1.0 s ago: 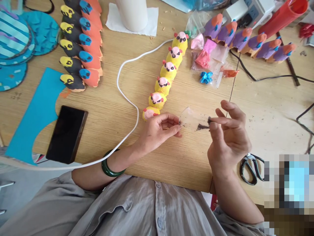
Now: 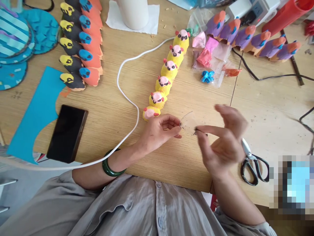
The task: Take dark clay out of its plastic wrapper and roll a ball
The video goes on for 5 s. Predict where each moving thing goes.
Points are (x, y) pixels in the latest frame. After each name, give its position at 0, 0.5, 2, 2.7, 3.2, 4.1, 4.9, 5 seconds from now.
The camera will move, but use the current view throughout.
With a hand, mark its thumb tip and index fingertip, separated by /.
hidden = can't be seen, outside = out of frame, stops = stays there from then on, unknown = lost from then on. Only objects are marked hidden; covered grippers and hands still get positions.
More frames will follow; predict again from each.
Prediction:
small clear plastic wrapper: (189, 123) (188, 123) (184, 127) (177, 124) (179, 123) (182, 129) (181, 124) (181, 122)
lump of dark clay: (197, 130) (193, 132) (214, 114) (188, 128) (213, 117) (195, 120) (220, 114) (206, 115)
left hand: (184, 128)/(180, 125) (182, 131)/(180, 127) (182, 122)/(174, 130) (178, 120)/(167, 127) (179, 120)/(168, 127) (185, 130)/(170, 133) (179, 126)/(171, 131) (177, 125)/(170, 131)
right hand: (198, 132)/(198, 129) (184, 127)/(182, 128) (216, 119)/(214, 111) (185, 130)/(186, 130) (207, 121)/(215, 114) (199, 123)/(197, 120) (221, 115)/(218, 114) (212, 113)/(210, 112)

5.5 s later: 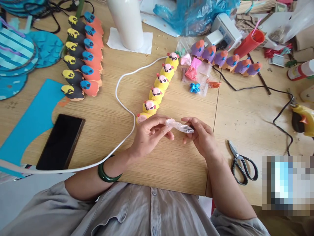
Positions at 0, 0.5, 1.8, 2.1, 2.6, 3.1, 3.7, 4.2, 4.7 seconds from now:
small clear plastic wrapper: (179, 127) (175, 138) (177, 152) (167, 123) (166, 122) (165, 122) (165, 123) (164, 122) (163, 120)
lump of dark clay: (190, 125) (187, 135) hidden (195, 123) (183, 152) (173, 152) (183, 138) (183, 119) (185, 115)
left hand: (175, 127)/(174, 125) (177, 133)/(174, 136) (177, 144)/(169, 157) (164, 111)/(162, 123) (162, 111)/(159, 121) stops
right hand: (192, 118)/(183, 120) (177, 138)/(182, 138) (174, 135)/(181, 139) (194, 124)/(193, 118) (187, 156)/(181, 155) (175, 154)/(170, 154) (184, 140)/(179, 139) (186, 121)/(180, 121) (186, 115)/(181, 114)

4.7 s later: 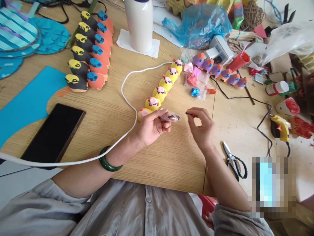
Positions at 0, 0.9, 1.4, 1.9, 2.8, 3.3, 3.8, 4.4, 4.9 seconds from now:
small clear plastic wrapper: (170, 117) (177, 119) (179, 119) (178, 124) (177, 124) (176, 123) (178, 126) (175, 121) (175, 122)
lump of dark clay: (187, 114) (193, 121) (200, 118) (191, 121) (204, 117) (197, 122) (190, 125) (185, 124) (182, 123)
left hand: (169, 110)/(166, 116) (176, 115)/(183, 119) (179, 120)/(187, 122) (181, 131)/(190, 132) (178, 128)/(183, 135) (174, 120)/(174, 131) (176, 118)/(175, 126) (182, 120)/(181, 123) (176, 117)/(175, 121)
right hand: (189, 115)/(185, 114) (189, 126)/(192, 118) (197, 122)/(200, 115) (194, 124)/(195, 118) (201, 121)/(200, 118) (197, 126)/(196, 120) (187, 130)/(188, 120) (184, 124)/(181, 120) (181, 125)/(180, 121)

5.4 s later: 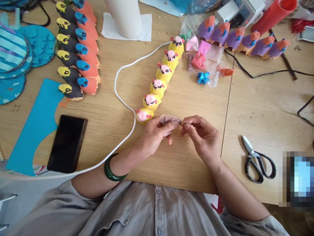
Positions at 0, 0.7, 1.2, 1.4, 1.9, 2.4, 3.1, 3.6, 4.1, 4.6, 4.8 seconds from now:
small clear plastic wrapper: (170, 121) (172, 116) (174, 118) (174, 118) (176, 118) (171, 119) (173, 123) (176, 125) (185, 127) (180, 133) (187, 127)
lump of dark clay: (182, 123) (185, 121) (187, 119) (188, 118) (196, 118) (191, 118) (185, 124) (184, 126) (202, 121) (179, 130) (219, 114)
left hand: (181, 121)/(180, 124) (177, 120)/(179, 114) (179, 117)/(176, 117) (177, 116)/(177, 119) (177, 116)/(180, 116) (179, 120)/(175, 124) (182, 122)/(184, 127) (186, 134)/(186, 132) (184, 138)/(200, 130) (186, 142)/(195, 132) (184, 140)/(200, 127)
right hand: (184, 124)/(184, 124) (186, 121)/(190, 128) (188, 120)/(187, 120) (187, 122)/(187, 114) (190, 120)/(191, 112) (191, 121)/(192, 117) (190, 129)/(190, 124) (190, 128)/(188, 125) (204, 125)/(205, 121) (186, 132)/(183, 132) (220, 113)/(219, 111)

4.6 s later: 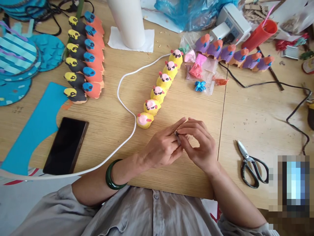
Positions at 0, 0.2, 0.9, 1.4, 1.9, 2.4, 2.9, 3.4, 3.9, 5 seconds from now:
small clear plastic wrapper: (179, 136) (185, 131) (192, 122) (186, 123) (183, 122) (178, 125) (175, 126) (173, 125) (176, 128) (176, 129)
lump of dark clay: (177, 134) (214, 119) (208, 125) (204, 129) (204, 130) (198, 134) hidden hidden hidden hidden
left hand: (184, 145)/(193, 136) (182, 143)/(197, 132) (186, 145)/(196, 129) (179, 126)/(181, 129) (173, 123)/(176, 123) (173, 120)/(172, 122) (180, 127)/(173, 132) (180, 128)/(170, 132) (181, 129)/(172, 131) (179, 131)/(177, 131)
right hand: (184, 136)/(181, 135) (214, 118)/(214, 117) (200, 119)/(198, 122) (192, 125)/(191, 126) (194, 125)/(192, 123) (184, 129)/(182, 130) (189, 125)/(182, 130) (181, 132)/(180, 133) (183, 130)/(188, 137) (185, 129)/(189, 135)

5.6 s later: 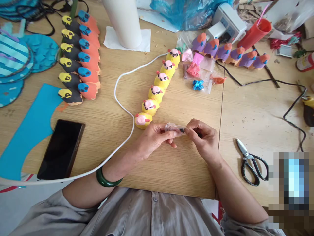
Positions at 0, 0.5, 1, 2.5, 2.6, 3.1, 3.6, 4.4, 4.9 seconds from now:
small clear plastic wrapper: (175, 129) (174, 130) (176, 136) (174, 124) (174, 124) (174, 125) (174, 126) (176, 124) (170, 123)
lump of dark clay: hidden hidden hidden (198, 116) (199, 119) (183, 125) (183, 124) (185, 125) (194, 121)
left hand: (182, 133)/(184, 134) (177, 132)/(181, 134) (177, 141)/(179, 143) (178, 126)/(183, 123) (178, 126)/(182, 126) (180, 128)/(184, 132) (180, 128)/(185, 128) (177, 125)/(181, 122) (177, 125)/(176, 120)
right hand: (184, 128)/(187, 135) (182, 130)/(186, 136) (181, 136)/(186, 141) (198, 120)/(196, 112) (195, 123)/(194, 115) (188, 129)/(183, 121) (190, 128)/(185, 119) (190, 129)/(187, 117) (195, 127)/(193, 117)

